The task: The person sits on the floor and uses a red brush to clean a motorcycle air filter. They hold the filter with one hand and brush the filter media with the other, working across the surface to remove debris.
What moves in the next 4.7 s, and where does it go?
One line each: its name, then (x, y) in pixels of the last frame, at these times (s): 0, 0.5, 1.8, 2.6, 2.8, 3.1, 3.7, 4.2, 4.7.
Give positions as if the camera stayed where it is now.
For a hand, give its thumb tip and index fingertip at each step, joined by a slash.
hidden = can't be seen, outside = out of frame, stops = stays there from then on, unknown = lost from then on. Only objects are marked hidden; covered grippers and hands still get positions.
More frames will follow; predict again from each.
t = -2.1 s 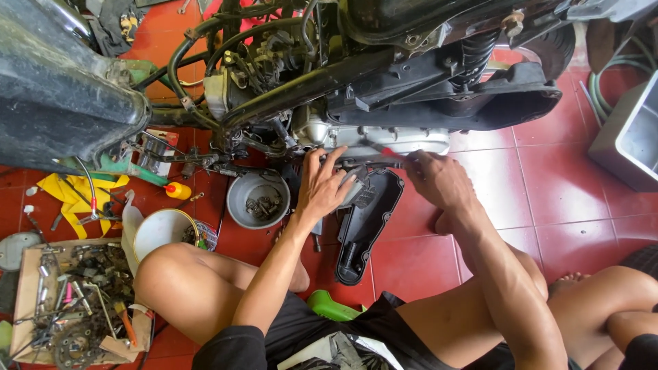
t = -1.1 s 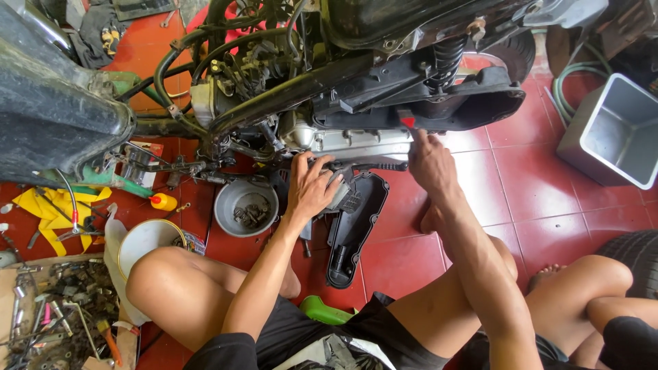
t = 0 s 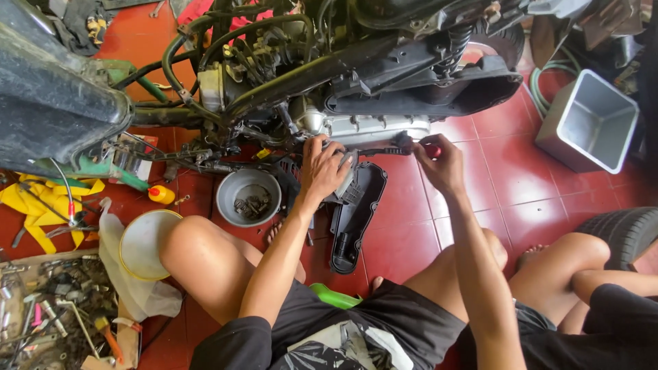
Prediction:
red-handled brush: (422, 148) (389, 176) (380, 186) (351, 171) (365, 162) (360, 146) (345, 169) (328, 171) (302, 191)
air filter in black plastic frame: (347, 187) (351, 202) (342, 198) (333, 202) (333, 206) (336, 208) (333, 208) (324, 217) (321, 219)
left hand: (350, 158)/(340, 159) (347, 200)/(337, 197) (340, 204)/(331, 205) (339, 205)/(330, 206) (338, 205)/(329, 206) (338, 204)/(330, 206) (336, 208)/(329, 209) (326, 228)/(320, 221) (323, 230)/(317, 224)
right hand: (416, 146)/(421, 140) (385, 165)/(386, 148) (367, 164)/(358, 161) (334, 159)/(341, 160) (349, 147)/(350, 148) (335, 140)/(340, 134) (313, 179)/(318, 170) (295, 180)/(294, 169) (284, 175)/(291, 160)

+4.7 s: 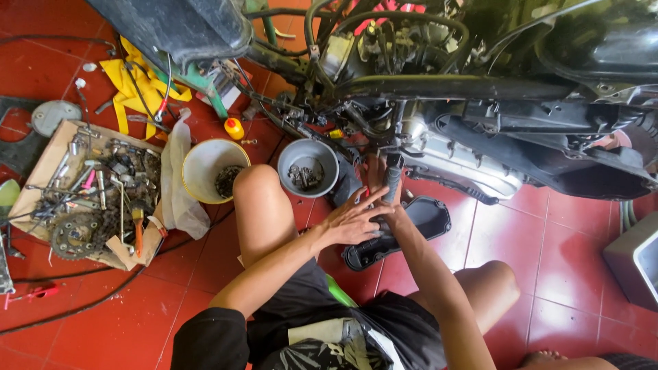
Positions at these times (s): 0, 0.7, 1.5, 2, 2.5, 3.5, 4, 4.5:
red-handled brush: (367, 190) (374, 195) (383, 202) (394, 201) (407, 200) (486, 221) (471, 228) (486, 246)
air filter in black plastic frame: (380, 226) (385, 224) (383, 226) (383, 225) (398, 231) (458, 183) (461, 182) (455, 208)
left hand: (378, 237)/(374, 228) (382, 234)/(375, 226) (383, 236)/(375, 228) (382, 234)/(375, 227) (389, 237)/(381, 230) (397, 145)/(397, 142) (396, 149)/(398, 149) (417, 199)/(403, 197)
right hand: (358, 168)/(370, 157) (364, 174)/(369, 163) (375, 164)/(378, 158) (373, 164)/(372, 165) (382, 201)/(380, 186) (470, 197)/(479, 186) (443, 210)/(442, 206) (459, 217)/(453, 214)

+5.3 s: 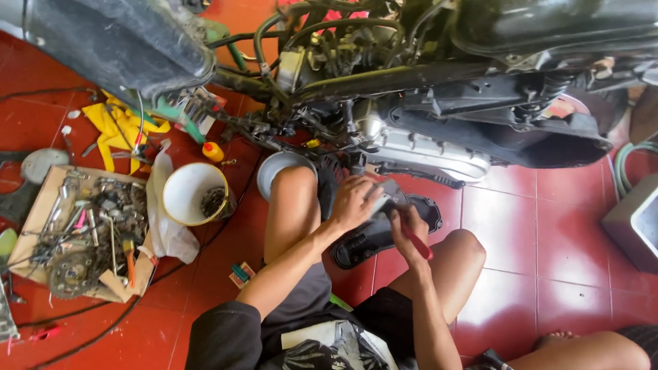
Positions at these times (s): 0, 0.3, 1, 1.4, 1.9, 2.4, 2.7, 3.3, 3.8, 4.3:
red-handled brush: (412, 237) (458, 253) (441, 223) (441, 226) (473, 212) (462, 205) (442, 204) (443, 219) (447, 209) (484, 221)
air filter in black plastic frame: (382, 199) (394, 198) (396, 189) (392, 197) (393, 193) (389, 196) stops
left hand: (382, 188)/(373, 193) (375, 169)/(372, 178) (370, 161)/(371, 144) (379, 165)/(365, 160) (384, 177)/(369, 171) (395, 197)/(378, 184) (389, 191)/(374, 179) (385, 185)/(371, 178) (383, 184)/(371, 179) (393, 185)/(374, 170)
right hand: (395, 212)/(395, 206) (452, 218)/(440, 213) (434, 193)/(431, 188) (422, 191)/(430, 177) (465, 182)/(469, 173) (445, 178)/(444, 191) (423, 187)/(419, 208) (427, 196)/(419, 216) (439, 186)/(425, 199) (473, 195)/(465, 179)

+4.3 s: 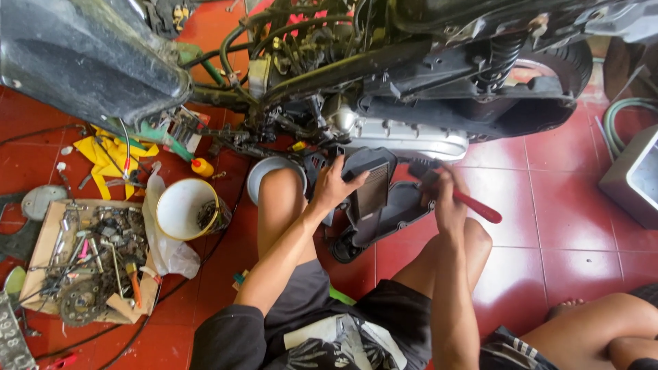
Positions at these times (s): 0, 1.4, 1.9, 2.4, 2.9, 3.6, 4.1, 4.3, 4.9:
red-handled brush: (460, 197) (380, 215) (383, 215) (400, 208) (397, 207) (406, 205) (403, 208) (403, 209) (391, 213)
left hand: (370, 175)/(350, 163) (364, 188)/(356, 167) (364, 191)/(355, 166) (372, 188)/(355, 178) (373, 189)/(360, 177) (372, 188)/(357, 177) (373, 191)/(358, 179) (373, 190)/(357, 178) (365, 192)/(357, 182)
right hand: (445, 173)/(436, 159) (355, 195)/(351, 196) (357, 196)/(351, 198) (380, 181)/(369, 183) (379, 178)/(369, 176) (393, 175)/(379, 176) (389, 181)/(374, 183) (391, 181)/(378, 185) (366, 193)/(356, 198)

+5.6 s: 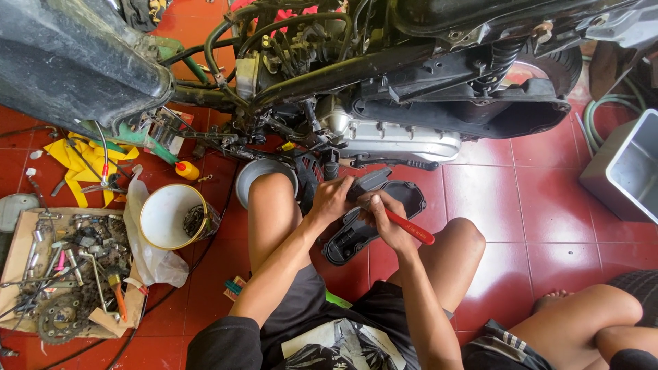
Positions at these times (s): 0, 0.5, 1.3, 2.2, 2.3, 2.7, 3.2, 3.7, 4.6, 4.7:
red-handled brush: (397, 219) (385, 223) (409, 217) (423, 204) (428, 206) (426, 216) (424, 207) (439, 204) (421, 202) (419, 208)
right hand: (372, 194)/(358, 201) (359, 200)/(349, 206) (388, 191)/(370, 197) (417, 175)/(399, 178) (426, 174)/(408, 177) (421, 186)/(397, 185) (421, 178)/(398, 179) (439, 176)/(414, 178) (408, 176)/(388, 190) (410, 179)/(392, 192)

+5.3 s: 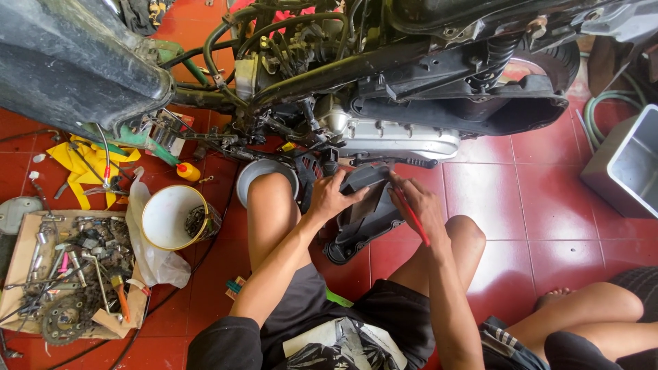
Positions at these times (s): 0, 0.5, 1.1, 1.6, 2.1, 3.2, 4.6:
red-handled brush: (408, 209) (415, 203) (429, 222) (402, 228) (432, 216) (400, 213) (411, 208)
left hand: (371, 191)/(349, 181) (370, 189)/(347, 181) (358, 179)/(341, 174) (359, 182)/(341, 178) (353, 181)/(340, 173) (362, 194)/(348, 185) (367, 197)/(353, 176)
right hand: (385, 190)/(387, 180) (397, 186)/(396, 173) (406, 219)/(400, 213) (381, 222)/(378, 214) (401, 199)/(399, 183) (370, 195)/(365, 190) (383, 186)/(378, 182)

